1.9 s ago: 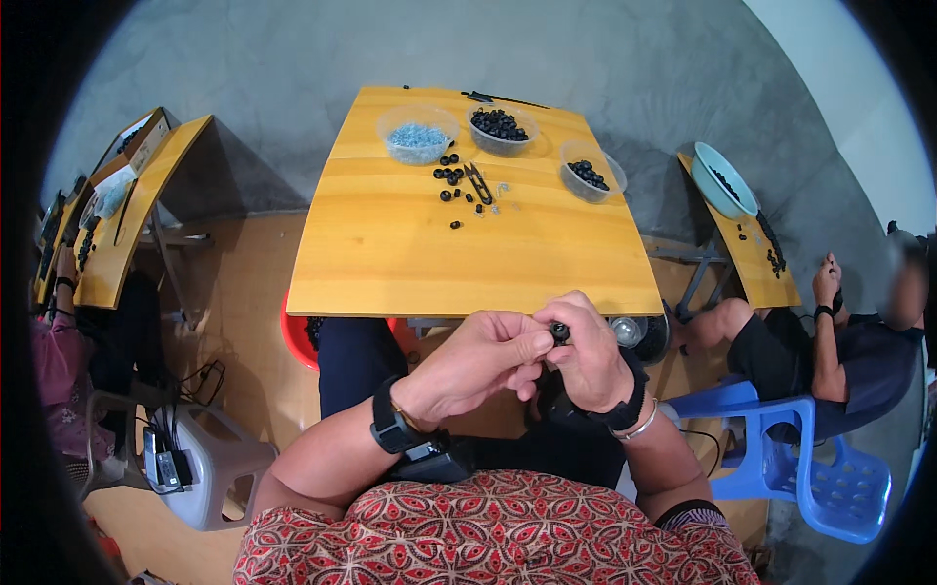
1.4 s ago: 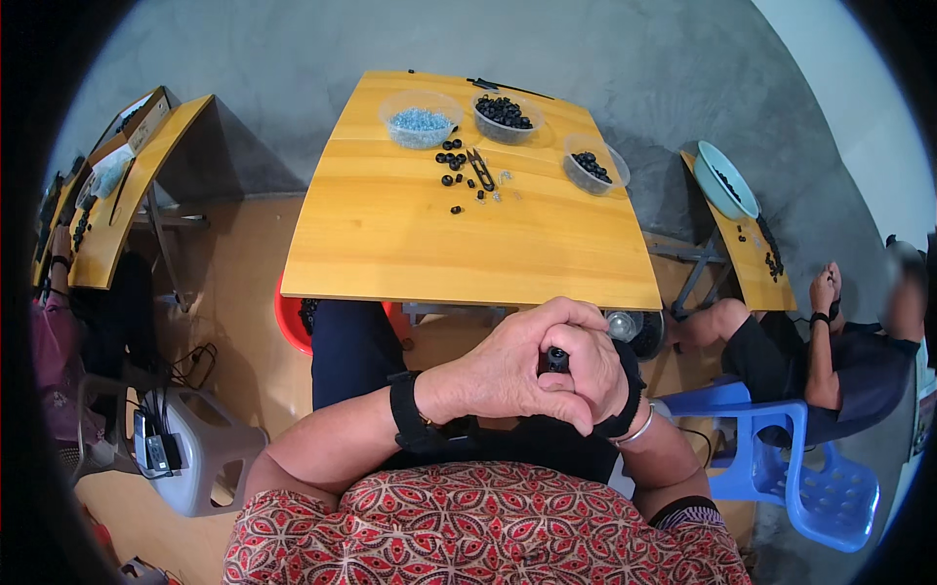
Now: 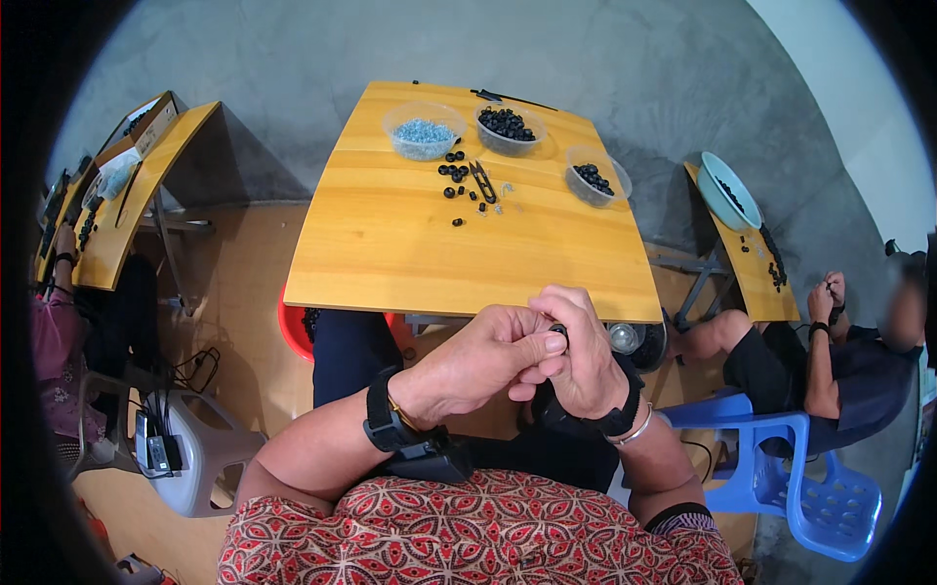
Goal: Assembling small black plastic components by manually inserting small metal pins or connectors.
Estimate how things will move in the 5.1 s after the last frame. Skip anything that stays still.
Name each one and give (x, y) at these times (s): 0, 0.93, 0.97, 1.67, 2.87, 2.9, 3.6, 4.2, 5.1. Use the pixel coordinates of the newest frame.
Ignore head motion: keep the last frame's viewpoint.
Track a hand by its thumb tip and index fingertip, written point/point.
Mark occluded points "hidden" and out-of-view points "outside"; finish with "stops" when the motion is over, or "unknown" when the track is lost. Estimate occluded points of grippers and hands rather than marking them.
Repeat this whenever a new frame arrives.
black cord-lock assembly: (558, 332) (554, 361) (554, 360) (555, 351) (590, 326) (588, 329) (556, 349) (559, 363) (566, 320)
left hand: (559, 336)/(568, 358) (596, 405)/(593, 331) (597, 401)/(592, 329) (595, 367)/(584, 326) (558, 355)/(564, 316) (557, 368)/(560, 305) (604, 394)/(588, 324) (602, 397)/(595, 365) (556, 322)/(564, 313)
right hand: (533, 364)/(541, 310) (522, 388)/(544, 353) (522, 388)/(543, 352) (519, 371)/(537, 340) (557, 370)/(560, 314) (562, 371)/(563, 316) (521, 396)/(540, 340) (523, 403)/(537, 351) (555, 334)/(539, 299)

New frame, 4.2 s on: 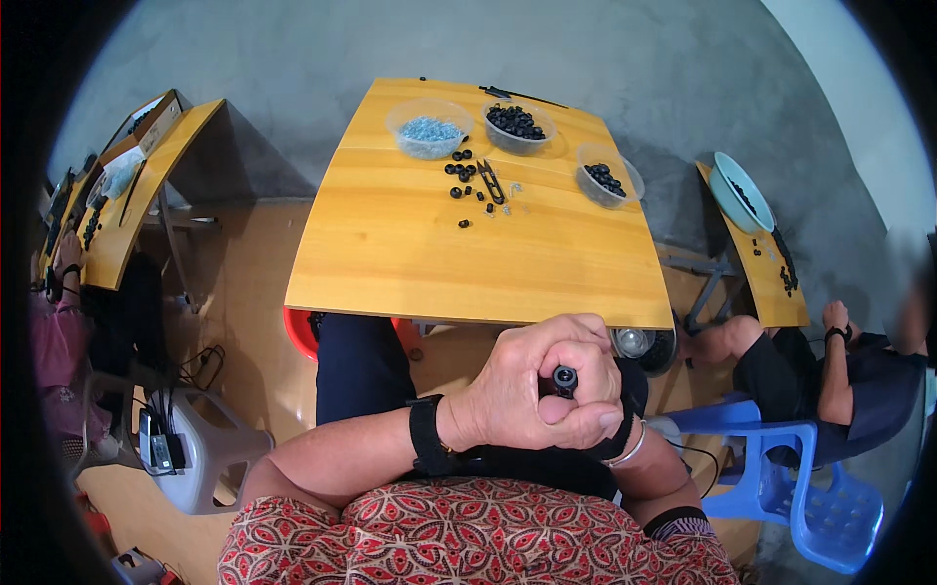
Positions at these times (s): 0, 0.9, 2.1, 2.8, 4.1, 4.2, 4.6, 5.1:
black cord-lock assembly: (564, 379) (573, 332) (548, 319) (542, 300) hidden hidden hidden hidden
left hand: (608, 414)/(602, 383) (562, 335)/(571, 323) (530, 321)/(535, 318) (525, 292)/(530, 299) (316, 120)/(389, 114) (321, 127)/(387, 126) (325, 155)/(360, 171) (295, 159)/(304, 195)
right hand: (525, 420)/(542, 365) (561, 348)/(544, 309) (560, 324)/(557, 317) (553, 314)/(550, 280) (556, 244)/(553, 241) (545, 241)/(544, 236) (523, 233)/(523, 227) (489, 201)/(490, 199)

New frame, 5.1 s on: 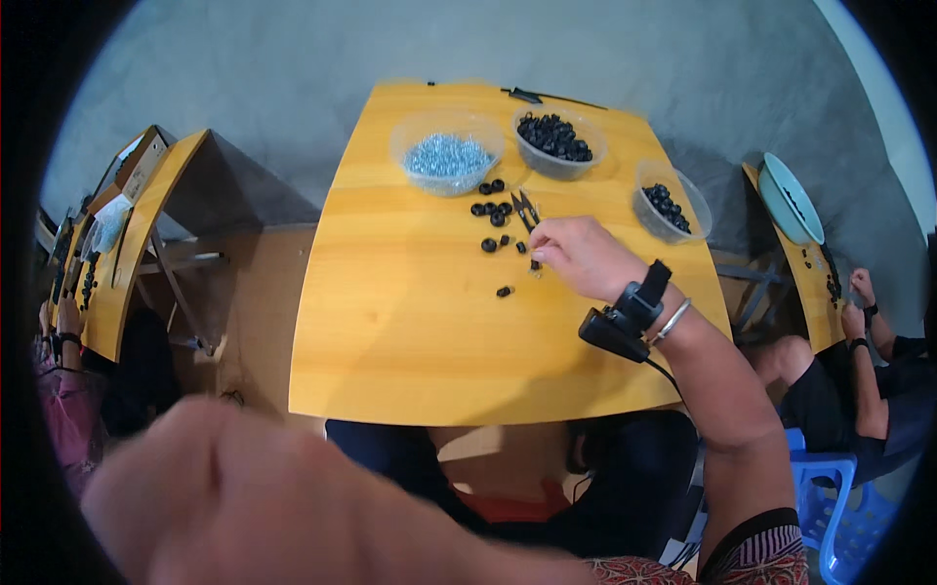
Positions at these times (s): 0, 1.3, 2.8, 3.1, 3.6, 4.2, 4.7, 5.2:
round black plastic housing: (489, 244) (595, 279) (521, 354) (517, 355) (518, 347) (518, 349) (523, 360) (541, 365)
small metal spring: (537, 275) (537, 275) hidden hidden hidden hidden (598, 362) (556, 377)
left hand: (226, 330)/(256, 410) (489, 316)/(498, 301) (515, 349)/(528, 336) (508, 348)/(528, 338) (510, 342)/(533, 334) (507, 345)/(532, 334) (515, 362)/(533, 333) (527, 363)/(549, 341)
right hand: (538, 257)/(538, 250) (585, 291)/(579, 280) (549, 298)/(542, 288) (552, 281)/(544, 271) (555, 289)/(550, 278) (556, 290)/(555, 284) (599, 370)/(605, 358) (566, 383)/(570, 378)

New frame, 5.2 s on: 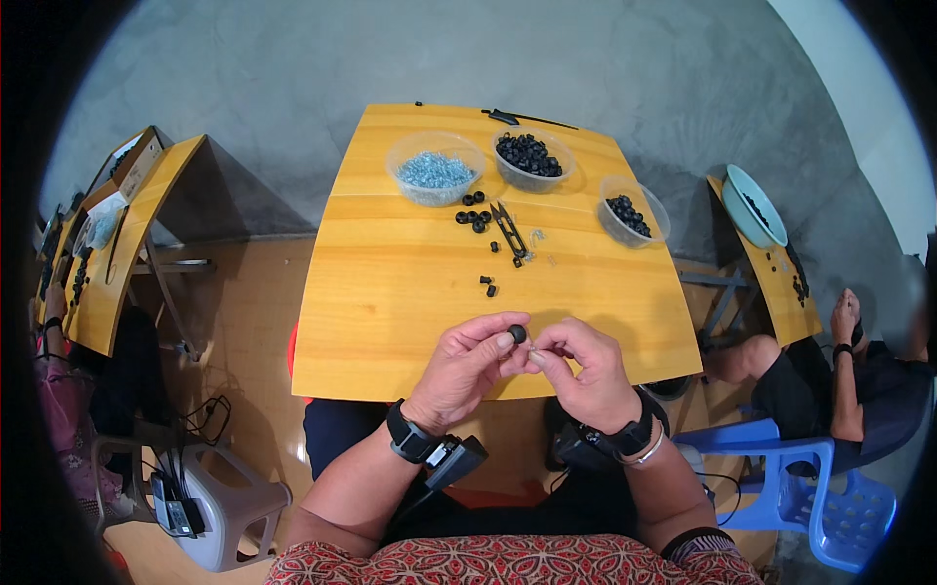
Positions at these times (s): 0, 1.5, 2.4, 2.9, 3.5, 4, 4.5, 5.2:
round black plastic housing: (517, 333) (535, 347) (524, 361) (498, 342) (529, 351) stops
small black plastic plunger: (492, 291) (492, 291) (492, 291) (493, 292) (555, 351) (552, 350) (552, 349) (539, 352)
small metal spring: (530, 348) (541, 352) (525, 361) (497, 343) (532, 353) (535, 352) hidden hidden
left hand: (504, 339)/(522, 321) (522, 353)/(537, 347) (509, 361)/(529, 357) (485, 343)/(511, 336) (513, 354)/(534, 348) stops
right hand: (539, 355)/(541, 351) (556, 356)/(550, 347) (530, 328)/(531, 322) (502, 300)/(496, 287) (557, 363)/(545, 344) (554, 361)/(548, 342) (560, 357)/(552, 343) (554, 357)/(541, 346)

